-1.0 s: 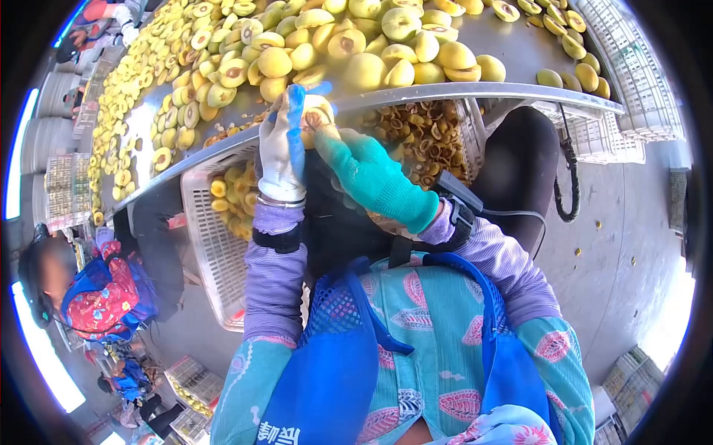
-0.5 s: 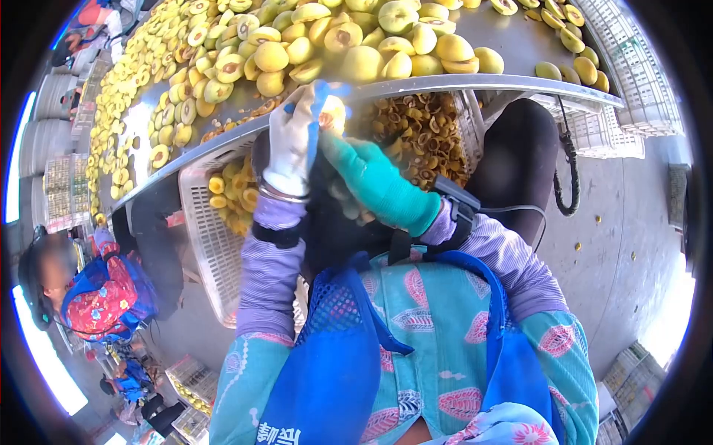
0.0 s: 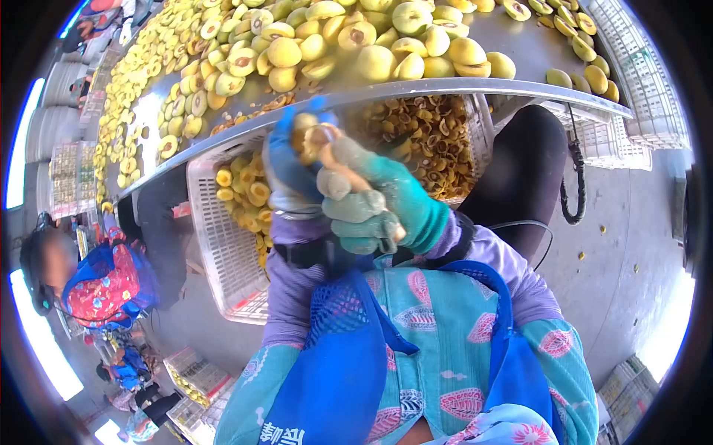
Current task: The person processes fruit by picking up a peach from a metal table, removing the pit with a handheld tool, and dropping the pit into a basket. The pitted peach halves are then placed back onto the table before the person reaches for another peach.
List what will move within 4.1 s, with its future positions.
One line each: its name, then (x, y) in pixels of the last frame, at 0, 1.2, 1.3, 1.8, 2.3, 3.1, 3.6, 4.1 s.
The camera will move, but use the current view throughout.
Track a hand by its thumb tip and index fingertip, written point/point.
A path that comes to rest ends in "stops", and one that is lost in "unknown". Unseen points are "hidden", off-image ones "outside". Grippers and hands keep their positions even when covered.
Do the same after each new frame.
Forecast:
yellow peach half: (284, 52) (325, 115) (333, 120) (337, 119) (350, 122) (348, 118) (355, 128) (365, 120)
wooden-handled pitting tool: (344, 174) (368, 91) (360, 94) (350, 130) (353, 140) (361, 144) (357, 150) (366, 145)
left hand: (284, 115)/(318, 114) (312, 85)/(338, 87) (324, 87)/(346, 89) (316, 88)/(340, 86) (335, 91)/(354, 95) (318, 105)/(340, 97) (335, 99)/(355, 99) (343, 85)/(364, 89)
right hand: (352, 141)/(348, 187) (344, 105)/(360, 107) (338, 109)/(356, 104) (346, 135)/(349, 155) (346, 137)/(340, 170) (357, 146)/(356, 172) (354, 147)/(352, 182) (367, 141)/(350, 177)

